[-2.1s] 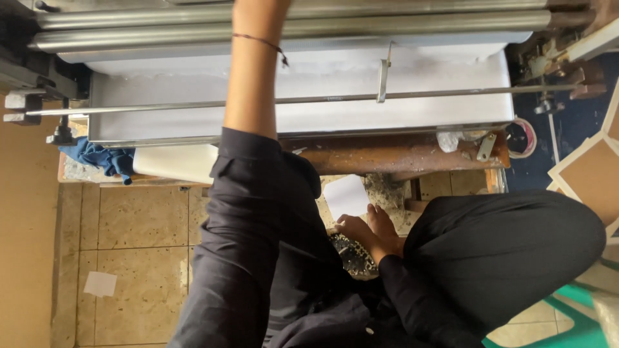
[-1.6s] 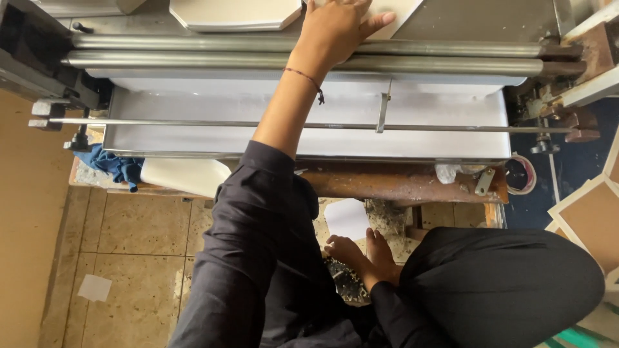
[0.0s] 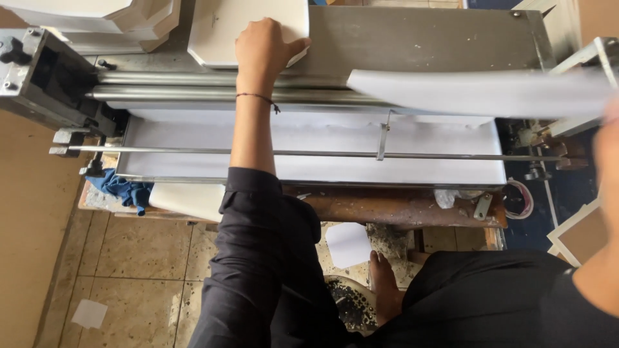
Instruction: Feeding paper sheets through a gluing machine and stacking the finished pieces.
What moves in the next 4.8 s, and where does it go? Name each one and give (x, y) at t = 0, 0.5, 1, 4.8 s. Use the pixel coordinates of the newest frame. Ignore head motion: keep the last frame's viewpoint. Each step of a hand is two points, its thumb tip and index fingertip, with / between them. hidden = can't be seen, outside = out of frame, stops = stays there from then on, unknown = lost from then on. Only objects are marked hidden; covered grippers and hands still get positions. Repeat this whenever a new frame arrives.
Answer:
octagonal cream paper sheet: (247, 17) (258, 2) outside hidden
left hand: (309, 43)/(274, 45) (280, 39)/(273, 41) (280, 32)/(274, 45) unknown

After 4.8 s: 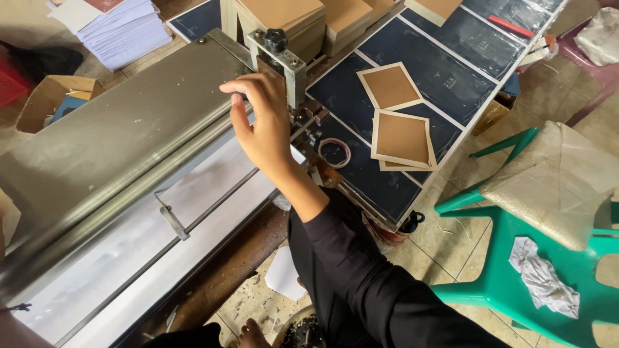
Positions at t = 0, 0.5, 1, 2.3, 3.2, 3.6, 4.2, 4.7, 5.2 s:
octagonal cream paper sheet: hidden hidden outside (107, 176) (97, 223) outside (224, 13) stops
right hand: (235, 94)/(221, 89) (239, 96)/(225, 93) (238, 92)/(228, 97) (202, 218)/(176, 184) (206, 149)/(198, 160) outside (328, 1)/outside (174, 168)/(161, 151) (174, 182)/(158, 171)

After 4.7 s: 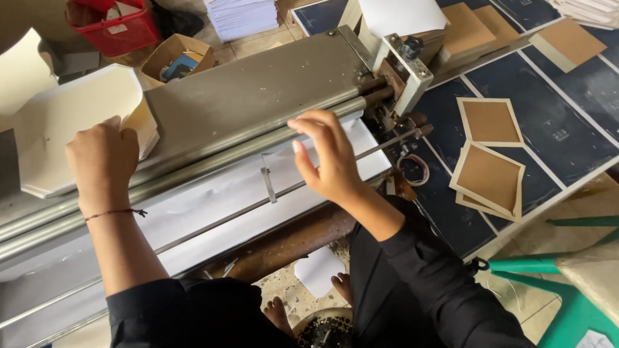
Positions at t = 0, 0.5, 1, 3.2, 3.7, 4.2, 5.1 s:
octagonal cream paper sheet: (79, 121) (112, 80) (180, 101) hidden (366, 29) stops
octagonal cream paper sheet: hidden (59, 139) (59, 139) (69, 137) (61, 137) (163, 116) (241, 182)
left hand: (117, 141)/(113, 150) (129, 98)/(140, 86) (217, 117)/(207, 122) (143, 142)/(129, 151) (134, 118)/(137, 128) (226, 133)/(218, 111) (168, 103)/(161, 93)
right hand: (296, 141)/(293, 122) (291, 152)/(283, 139) (289, 154)/(282, 141) unknown

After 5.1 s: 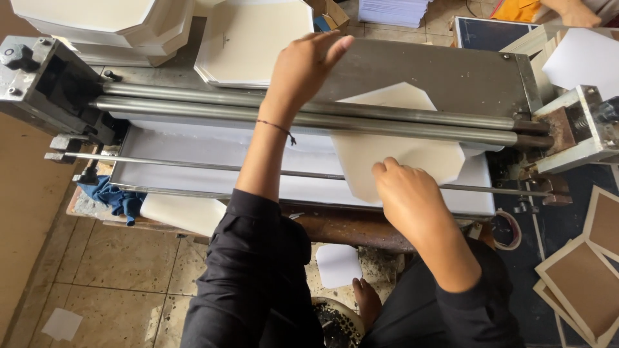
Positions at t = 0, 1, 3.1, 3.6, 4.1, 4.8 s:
octagonal cream paper sheet: (397, 145) (497, 188) hidden hidden outside outside
octagonal cream paper sheet: (251, 41) (253, 42) (259, 42) (259, 40) (257, 41) (334, 33)
left hand: (350, 46)/(340, 35) (283, 52)/(282, 48) (298, 74)/(282, 74) (295, 73)/(282, 73) (296, 61)/(288, 65) (353, 53)/(360, 40)
right hand: (410, 187)/(390, 189) (585, 206)/(564, 187) unknown

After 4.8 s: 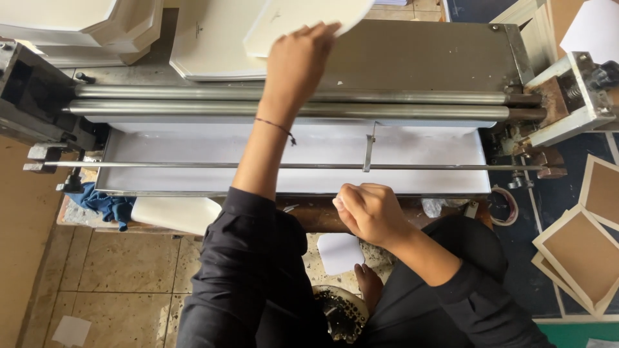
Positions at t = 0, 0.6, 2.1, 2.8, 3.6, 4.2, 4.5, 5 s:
octagonal cream paper sheet: (305, 17) (320, 29) (375, 41) (375, 41) (376, 39) stops
left hand: (329, 37)/(337, 23) (347, 69)/(343, 61) (385, 80)/(395, 64) (382, 75)/(394, 57) (382, 74)/(394, 57) (383, 72)/(392, 56) stops
right hand: (340, 199)/(346, 208) (355, 211)/(360, 207) (348, 201)/(354, 203) (345, 203)/(351, 204) (341, 207)/(350, 206) (339, 209)/(350, 209) stops

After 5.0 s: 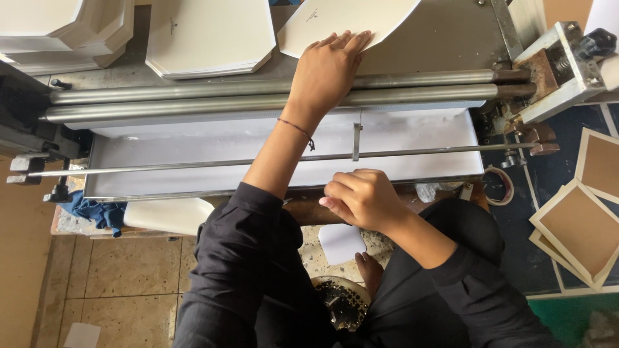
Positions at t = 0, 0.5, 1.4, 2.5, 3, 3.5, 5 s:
octagonal cream paper sheet: (348, 18) (344, 18) (354, 82) hidden hidden outside hidden
octagonal cream paper sheet: (210, 28) (210, 28) (210, 28) (201, 22) (284, 3) (325, 29) (447, 89)
left hand: (359, 51)/(368, 34) (364, 56)/(361, 38) (296, 37)/(279, 9) (246, 36)/(245, 43) (311, 41)/(318, 22) (355, 56)/(337, 53) (53, 30)/(31, 27)
right hand: (322, 200)/(334, 197) (323, 200)/(335, 198) (378, 160)/(387, 120) unknown

